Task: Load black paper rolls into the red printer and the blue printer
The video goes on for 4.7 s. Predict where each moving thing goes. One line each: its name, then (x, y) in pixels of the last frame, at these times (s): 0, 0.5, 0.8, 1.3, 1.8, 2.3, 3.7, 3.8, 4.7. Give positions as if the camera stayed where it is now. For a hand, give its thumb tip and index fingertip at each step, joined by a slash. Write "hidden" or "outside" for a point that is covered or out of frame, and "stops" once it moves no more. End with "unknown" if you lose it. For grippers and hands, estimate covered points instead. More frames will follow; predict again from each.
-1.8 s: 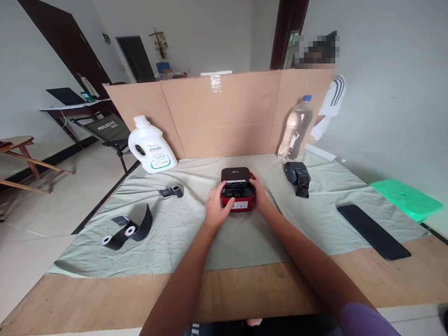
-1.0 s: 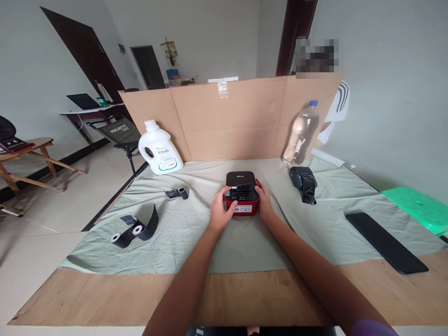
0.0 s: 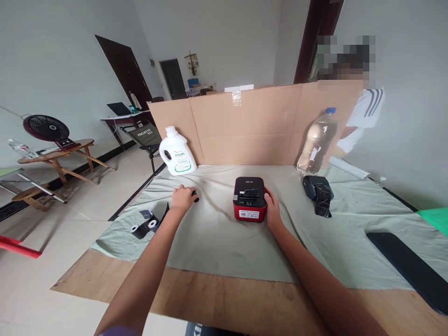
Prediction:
red printer with black lid: (249, 200) (249, 199) (238, 193) (181, 175) (182, 179) stops
small dark blue printer: (316, 188) (316, 188) (316, 188) (316, 188) (316, 188) (316, 187) (247, 205) stops
thin black paper roll: (194, 195) (190, 212) stops
left hand: (197, 196)/(197, 194) (222, 195)/(222, 194) (227, 187)/(231, 193) (171, 171)/(174, 176) (162, 173)/(166, 170) (247, 245)/(254, 230) (234, 200)/(234, 199) (237, 199)/(237, 200) (240, 196)/(240, 196)
right hand: (266, 193)/(262, 186) (260, 210)/(262, 191) (239, 207)/(245, 185) (180, 184)/(185, 167) (204, 191)/(204, 177) (311, 190)/(330, 183) (258, 195)/(256, 189) (257, 196)/(255, 191) (260, 196)/(259, 189)

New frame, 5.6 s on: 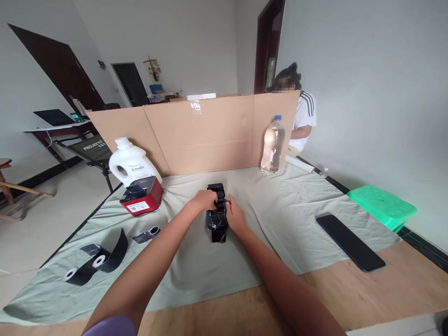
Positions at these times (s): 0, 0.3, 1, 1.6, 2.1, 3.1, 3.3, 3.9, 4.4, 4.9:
black paper roll with white core: (76, 276) (76, 276) (76, 276) (76, 276) (76, 276) (76, 276) (76, 276) (72, 277) (159, 220) (214, 195)
black paper roll with white core: (217, 201) (207, 197) (113, 275) (96, 232) (112, 248) (127, 255) stops
left hand: (214, 208)/(216, 205) (202, 193)/(201, 197) (102, 281)/(102, 297) (100, 237)/(94, 226) (115, 246)/(108, 241) (128, 255)/(122, 251) (120, 257)/(111, 252) (82, 277)/(70, 275) (161, 222)/(159, 212) (217, 220)/(205, 205)
right hand: (228, 203)/(228, 195) (229, 201)/(229, 195) (229, 200)/(229, 194) (228, 200)/(229, 194) (227, 200)/(229, 194) (227, 200)/(227, 195) (227, 200)/(227, 195) (227, 200)/(227, 195) (215, 197)/(213, 191) (218, 194)/(215, 190)

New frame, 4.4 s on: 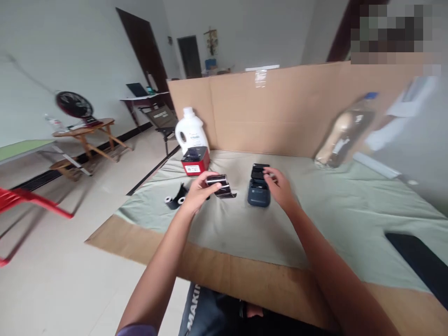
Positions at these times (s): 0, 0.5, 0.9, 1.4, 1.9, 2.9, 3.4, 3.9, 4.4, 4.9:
small dark blue printer: (259, 189) (262, 191) (260, 191) (259, 190) (260, 192) (258, 192) (312, 184) (338, 184) (335, 182) (335, 182)
black paper roll with white core: (217, 181) (264, 174) (260, 185) (258, 187) (260, 196) hidden hidden hidden hidden hidden
left hand: (220, 183)/(217, 176) (265, 198)/(250, 182) (265, 203)/(253, 189) (265, 202)/(258, 193) (268, 206)/(264, 208) (250, 186)/(249, 185) (302, 180)/(302, 179) (333, 179)/(330, 177) (203, 156)/(202, 151) (188, 159)/(188, 159)
right hand: (267, 176)/(263, 170) (268, 174)/(264, 170) (264, 181)/(261, 178) (264, 184)/(263, 179) (261, 187)/(259, 179) (264, 183)/(260, 183) (335, 172)/(314, 179) (367, 173)/(343, 177) (285, 172)/(283, 165) (195, 169)/(205, 154)

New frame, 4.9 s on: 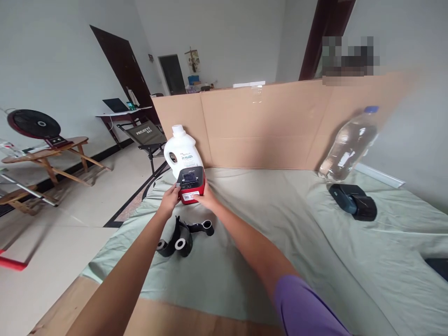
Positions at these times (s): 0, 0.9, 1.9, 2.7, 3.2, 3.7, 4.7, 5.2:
red printer with black lid: (191, 185) (275, 212) (275, 214) (278, 215) (276, 214) (272, 205) (274, 208) (276, 209)
black paper roll with white core: (165, 247) (165, 247) (165, 247) (165, 247) (165, 247) (165, 247) (164, 233) (160, 236)
black paper roll with white core: hidden hidden hidden (270, 203) (268, 191) (184, 197) (181, 202) (181, 202)
left hand: (181, 185)/(181, 184) (262, 219)/(258, 203) (260, 217)/(260, 216) (272, 233)/(276, 219) (268, 230)/(263, 208) (273, 230)/(263, 205) (270, 229)/(269, 210) (270, 230)/(269, 210)
right hand: (191, 197)/(201, 176) (277, 231)/(289, 205) (293, 224)/(293, 204) (276, 210)/(269, 208) (273, 191)/(274, 189) (181, 201)/(183, 192) (165, 237)/(163, 235) (164, 246)/(161, 243)

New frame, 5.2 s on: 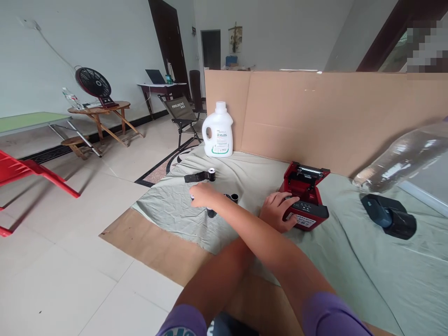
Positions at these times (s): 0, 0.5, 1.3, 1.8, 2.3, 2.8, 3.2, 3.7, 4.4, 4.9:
thin black paper roll: (234, 199) (233, 198) (309, 196) (298, 196) (302, 199) hidden hidden hidden hidden hidden
left hand: (295, 216)/(298, 199) (295, 216)/(298, 198) (293, 212)/(289, 193) (302, 215)/(309, 208) (304, 215)/(310, 206) (304, 217)/(312, 209) (294, 207)/(296, 194) (289, 204)/(292, 195) stops
right hand: (197, 204)/(194, 201) (234, 204)/(234, 202) (314, 194)/(305, 194) (303, 193)/(294, 189) (302, 191)/(301, 196) (326, 192)/(322, 189) (323, 200)/(322, 185) (325, 201)/(319, 186) stops

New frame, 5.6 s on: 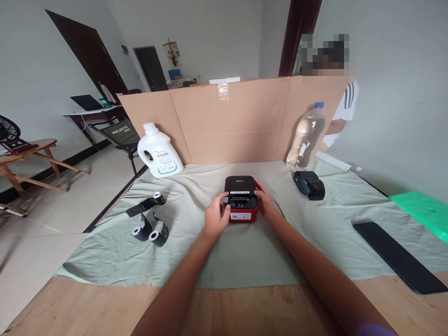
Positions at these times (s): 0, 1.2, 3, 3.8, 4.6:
red printer with black lid: (242, 199) (241, 199) (165, 182) stops
small dark blue printer: (307, 183) (307, 183) (307, 183) (306, 184) (239, 206)
black paper roll with white core: (158, 199) (153, 198) (130, 216) stops
left hand: (227, 206)/(227, 194) (154, 199)/(156, 192) unknown
right hand: (254, 192)/(251, 180) (258, 194)/(256, 186) (175, 196)/(180, 178) (298, 186)/(309, 174) (230, 204)/(246, 188)

